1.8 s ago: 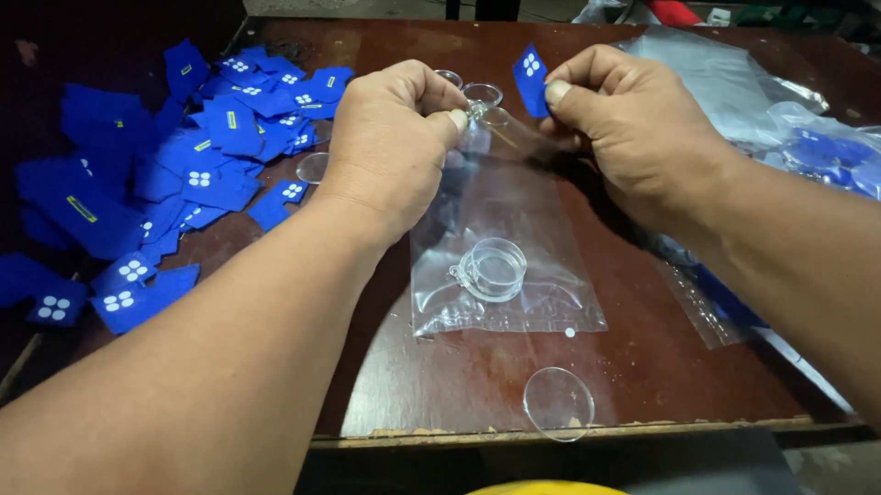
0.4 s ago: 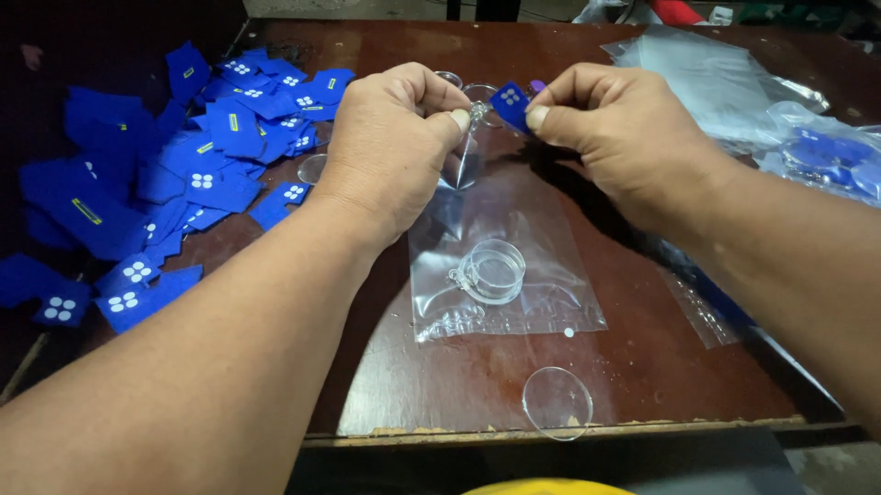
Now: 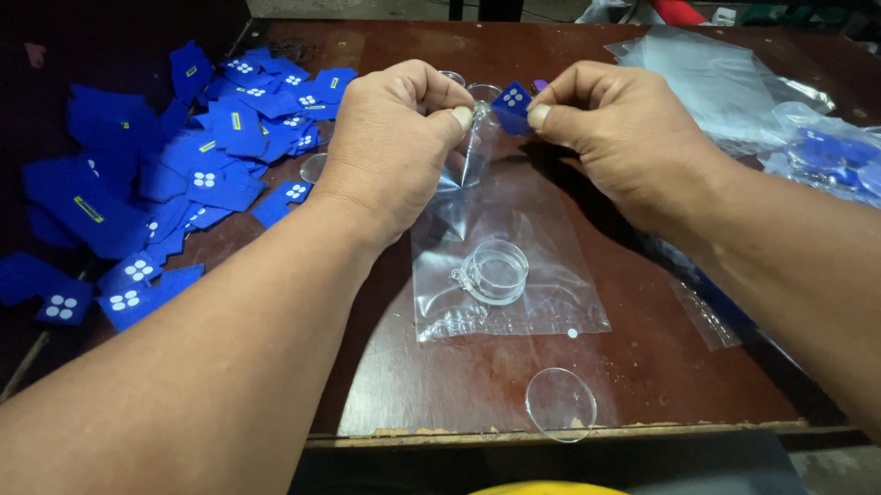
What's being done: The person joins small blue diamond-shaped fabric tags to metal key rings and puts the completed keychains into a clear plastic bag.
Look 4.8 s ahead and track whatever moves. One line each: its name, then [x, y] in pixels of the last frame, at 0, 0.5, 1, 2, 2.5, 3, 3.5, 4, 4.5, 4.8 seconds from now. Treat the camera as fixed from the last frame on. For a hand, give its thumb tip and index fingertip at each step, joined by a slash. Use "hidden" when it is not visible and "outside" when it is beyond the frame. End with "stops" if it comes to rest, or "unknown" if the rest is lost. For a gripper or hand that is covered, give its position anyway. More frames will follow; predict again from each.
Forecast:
small blue fabric tag with white dots: [513, 107] [541, 79] [530, 87] [552, 209] [540, 210] [537, 209] [540, 210] [602, 115] [589, 147] [596, 132]
right hand: [528, 116]/[534, 122] [551, 86]/[562, 92] [544, 91]/[554, 99] [526, 118]/[522, 101] [552, 210]/[531, 176] [552, 211]/[519, 198] [548, 209]/[547, 211] [595, 132]/[598, 92] [591, 159]/[592, 114] [600, 115]/[593, 116]

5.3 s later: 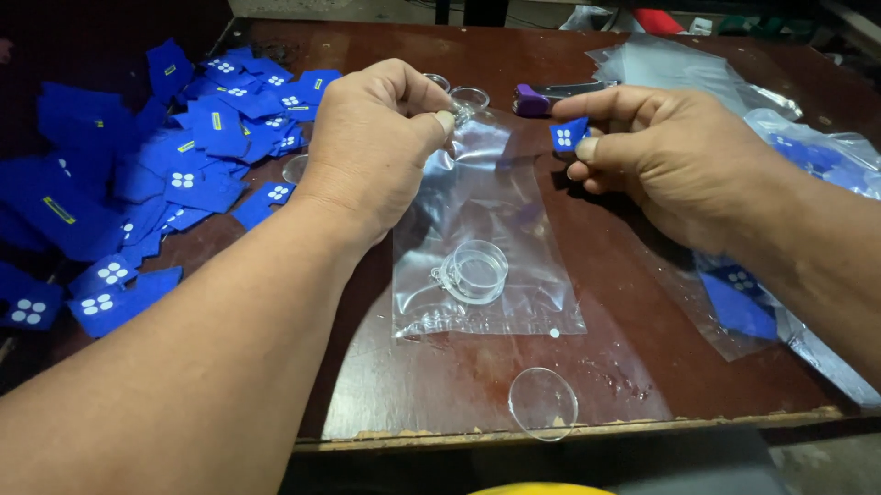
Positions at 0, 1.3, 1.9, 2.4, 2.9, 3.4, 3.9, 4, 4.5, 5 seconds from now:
small blue fabric tag with white dots: [569, 135] [564, 133] [551, 128] [565, 107] [505, 117] [535, 93] [537, 93] [541, 89] [556, 41] [533, 59]
left hand: [443, 126]/[449, 118] [443, 125]/[452, 117] [444, 125]/[453, 118] [445, 124]/[454, 116] [447, 119]/[450, 108] [458, 117]/[459, 125] [459, 131]/[461, 133] [456, 130]/[466, 130] [455, 119]/[454, 126] [457, 120]/[449, 129]
right hand: [569, 154]/[554, 113] [573, 134]/[577, 103] [578, 135]/[583, 110] [578, 95]/[584, 106] [509, 121]/[517, 113] [538, 107]/[555, 99] [541, 106]/[552, 96] [544, 100]/[557, 89] [559, 58]/[570, 58] [545, 65]/[555, 69]

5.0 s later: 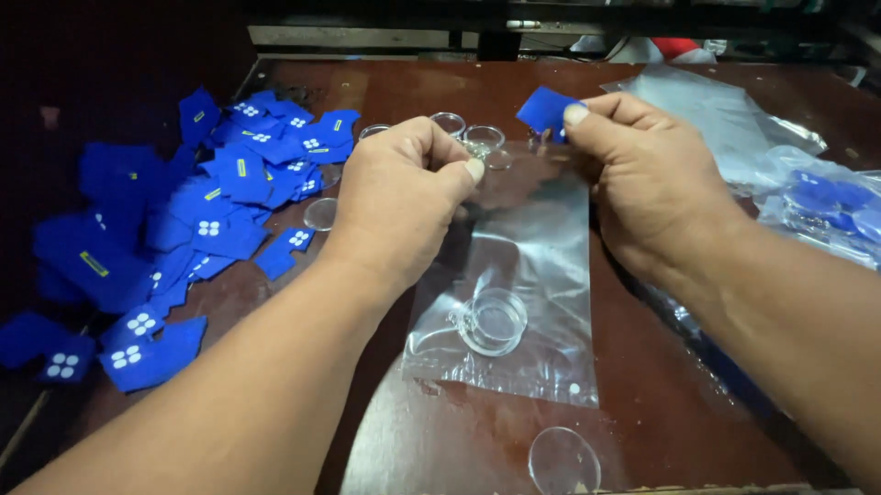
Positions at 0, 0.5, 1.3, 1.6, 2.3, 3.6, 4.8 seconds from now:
small blue fabric tag with white dots: [548, 111] [562, 107] [539, 127] [541, 122] [533, 131] [521, 264] [576, 104]
right hand: [560, 117]/[570, 122] [576, 108]/[581, 125] [553, 127]/[563, 132] [546, 140]/[554, 144] [537, 155]/[536, 147] [529, 264]/[536, 264] [580, 108]/[601, 112]

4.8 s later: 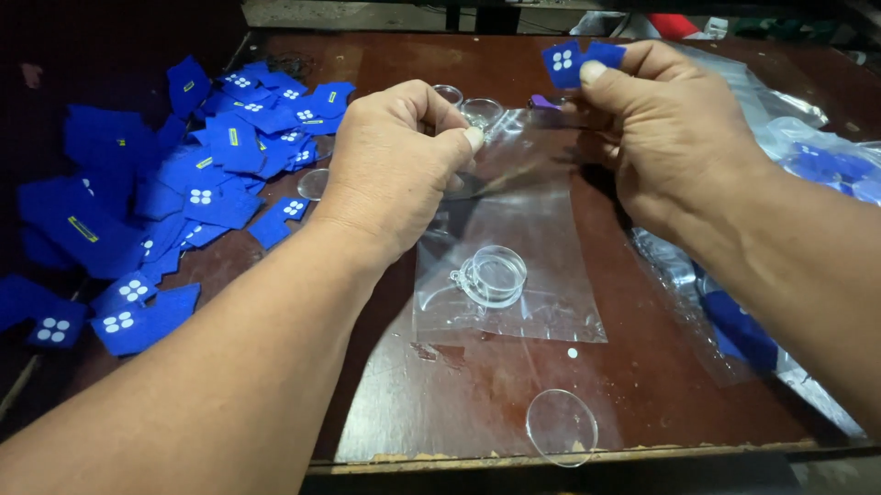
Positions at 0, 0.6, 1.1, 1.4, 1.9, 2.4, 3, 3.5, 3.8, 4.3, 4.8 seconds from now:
small blue fabric tag with white dots: [578, 63] [548, 108] [539, 123] [538, 132] [520, 141] [518, 182] [518, 182] [531, 185] [534, 178] [567, 129] [562, 74]
left hand: [473, 140]/[464, 147] [472, 133]/[469, 145] [470, 127]/[464, 146] [470, 131]/[466, 141] [466, 124]/[463, 133] [464, 118]/[458, 132] [449, 111]/[448, 122] [451, 115]/[450, 128] [451, 116]/[447, 128] [457, 122]/[454, 133] [465, 131]/[453, 138]
right hand: [581, 70]/[603, 73] [549, 109]/[566, 109] [540, 131]/[552, 129] [540, 123]/[566, 138] [529, 125]/[510, 129] [526, 117]/[524, 125] [531, 192]/[518, 177] [533, 182]/[559, 185] [540, 172]/[566, 170] [582, 125]/[585, 118] [581, 62]/[584, 66]

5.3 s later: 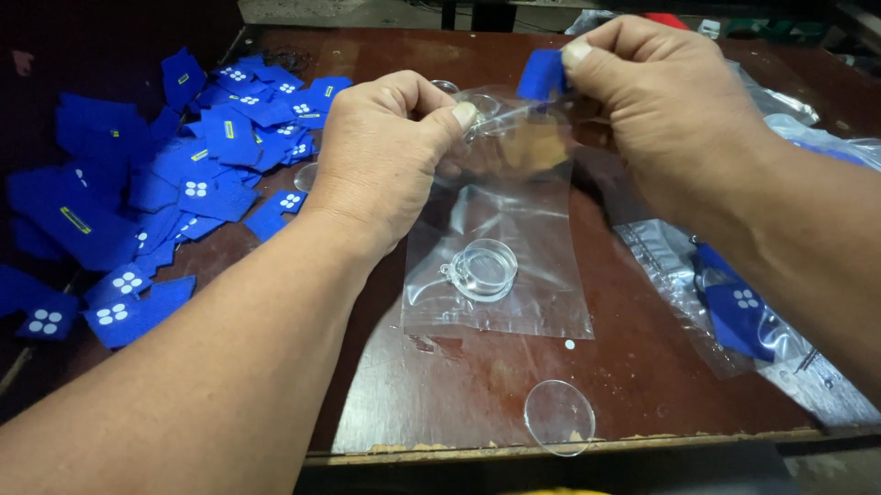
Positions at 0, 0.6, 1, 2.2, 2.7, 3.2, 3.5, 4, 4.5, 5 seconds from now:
small blue fabric tag with white dots: [544, 74] [553, 88] [552, 75] [547, 87] [553, 61] [540, 87] [530, 111] [533, 109] [545, 76] [525, 142]
left hand: [469, 115]/[456, 136] [471, 139]/[465, 130] [467, 139]/[464, 129] [460, 107]/[454, 130] [460, 108]/[458, 134] [463, 113]/[457, 127] [460, 115]/[456, 131] [459, 87]/[455, 137] [459, 122]/[458, 128] [461, 120]/[462, 127]
right hand: [558, 48]/[561, 67] [567, 60]/[573, 84] [569, 46]/[574, 76] [558, 44]/[563, 71] [564, 57]/[574, 64] [552, 80]/[559, 92] [539, 95]/[547, 106] [538, 91]/[552, 106] [558, 63]/[569, 72] [533, 125]/[538, 135]

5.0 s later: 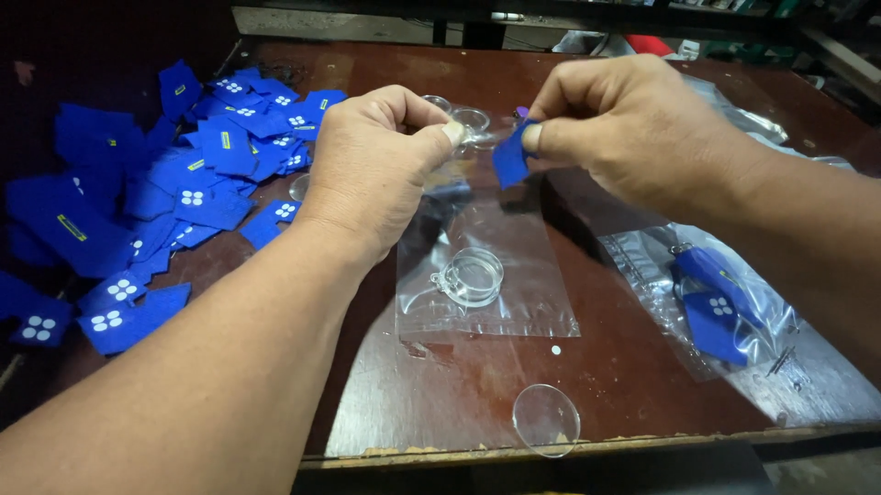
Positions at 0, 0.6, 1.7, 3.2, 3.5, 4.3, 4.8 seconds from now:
small blue fabric tag with white dots: [512, 157] [523, 117] [543, 77] [529, 122] [536, 104] [528, 123] [507, 137]
right hand: [520, 141]/[525, 150] [537, 100]/[543, 113] [554, 64]/[566, 70] [521, 118]/[518, 118] [549, 101]/[535, 87] [533, 115]/[526, 101] [515, 126]/[498, 113]

